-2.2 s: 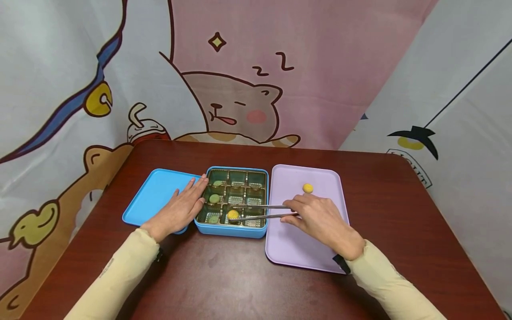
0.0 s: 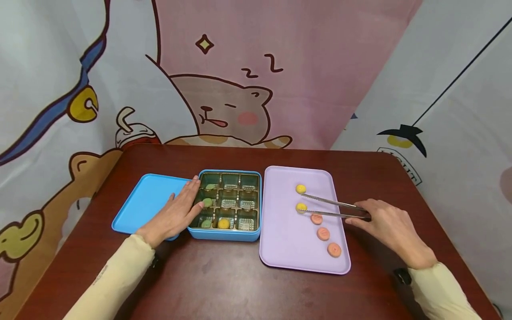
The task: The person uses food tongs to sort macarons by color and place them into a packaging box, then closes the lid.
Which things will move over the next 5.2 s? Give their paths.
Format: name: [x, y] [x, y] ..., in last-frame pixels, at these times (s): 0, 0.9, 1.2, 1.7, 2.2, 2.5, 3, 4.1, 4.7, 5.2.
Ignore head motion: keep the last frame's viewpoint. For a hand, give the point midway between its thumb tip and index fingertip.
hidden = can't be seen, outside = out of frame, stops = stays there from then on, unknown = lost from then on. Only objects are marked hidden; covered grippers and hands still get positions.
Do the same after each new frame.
metal food tongs: [334, 208] [335, 207] [335, 208] [334, 207] [335, 208] [334, 208] [324, 202] [264, 198] [270, 195] [315, 188]
yellow macaron: [302, 208] [302, 203] [302, 204] [302, 203] [302, 203] [303, 202] [288, 195] [232, 198] [228, 204] [228, 204]
right hand: [359, 217] [358, 215] [358, 216] [357, 215] [358, 216] [357, 215] [346, 210] [285, 203] [293, 201] [338, 200]

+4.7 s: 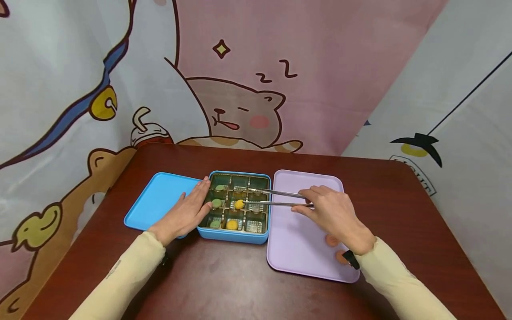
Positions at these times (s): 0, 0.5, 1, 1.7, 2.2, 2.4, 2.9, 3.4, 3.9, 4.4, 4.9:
metal food tongs: [279, 198] [325, 194] [343, 200] [340, 204] [337, 204] [336, 205] [330, 199] [312, 191] [289, 186] [274, 183] [270, 184]
yellow macaron: [310, 193] [310, 193] [310, 193] [310, 194] [310, 194] [308, 195] [300, 188] [278, 182] [258, 181] [244, 180] [241, 183]
right hand: [302, 205] [349, 207] [367, 213] [365, 216] [361, 214] [361, 214] [354, 210] [335, 203] [313, 195] [297, 190] [290, 191]

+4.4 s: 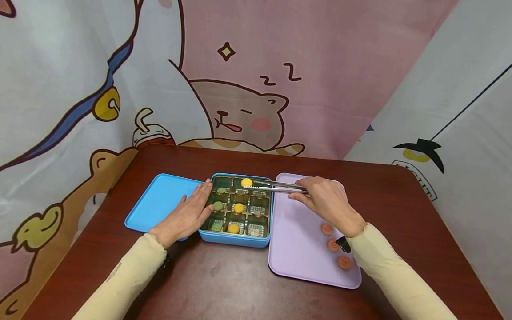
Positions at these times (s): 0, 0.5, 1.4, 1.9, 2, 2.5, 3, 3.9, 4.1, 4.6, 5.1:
metal food tongs: [277, 187] [272, 187] [284, 186] [322, 196] [329, 200] [353, 212] [370, 224] [368, 231] [367, 228] stops
right hand: [299, 194] [292, 194] [308, 194] [347, 209] [354, 213] [377, 226] [396, 239] [394, 242] [392, 240] stops

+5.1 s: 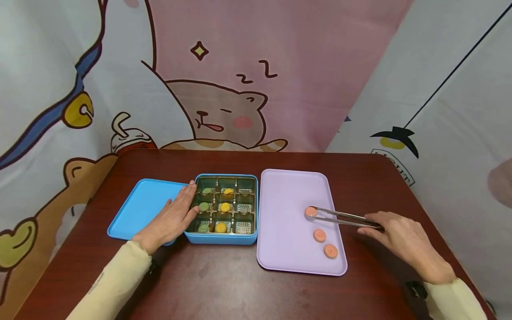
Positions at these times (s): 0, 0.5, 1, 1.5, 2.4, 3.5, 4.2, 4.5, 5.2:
metal food tongs: [346, 219] [337, 214] [327, 212] [320, 213] [289, 218] [281, 221] [287, 218] [310, 213] [350, 224]
pink macaron: [310, 212] [300, 206] [290, 204] [282, 205] [253, 216] [246, 222] [243, 229] stops
right hand: [370, 226] [361, 224] [350, 222] [343, 222] [315, 225] [303, 224] [313, 222] [334, 222] [372, 232]

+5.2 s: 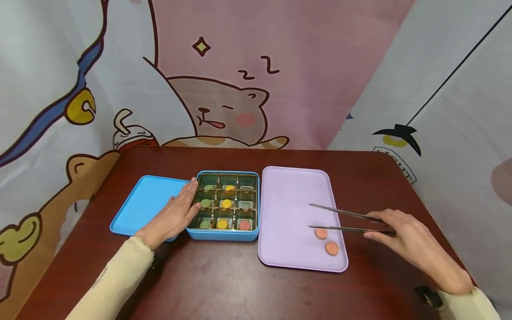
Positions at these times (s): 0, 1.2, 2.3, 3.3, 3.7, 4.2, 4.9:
metal food tongs: [351, 221] [358, 224] [355, 225] [354, 222] [347, 218] [335, 211] [313, 204]
pink macaron: [321, 233] [319, 222] [318, 216] [317, 212] [309, 209] [297, 203] [277, 199]
right hand: [373, 230] [382, 233] [377, 234] [377, 230] [369, 226] [356, 220] [336, 212]

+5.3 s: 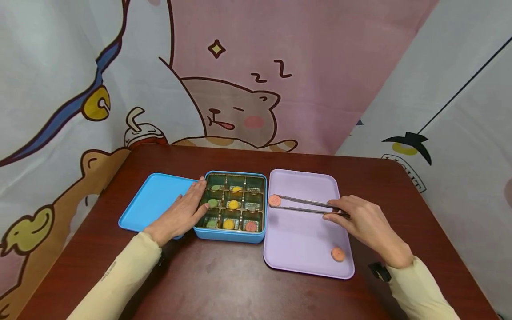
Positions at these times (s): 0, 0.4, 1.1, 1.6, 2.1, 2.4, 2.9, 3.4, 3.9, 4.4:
metal food tongs: [310, 206] [297, 203] [287, 203] [287, 203] [289, 202] [299, 201] [297, 202] [286, 200] stops
pink macaron: [274, 201] [263, 199] [255, 201] [255, 201] [256, 207] stops
right hand: [332, 214] [321, 211] [309, 209] [309, 207] [313, 209] [323, 208] [323, 208] [313, 204] stops

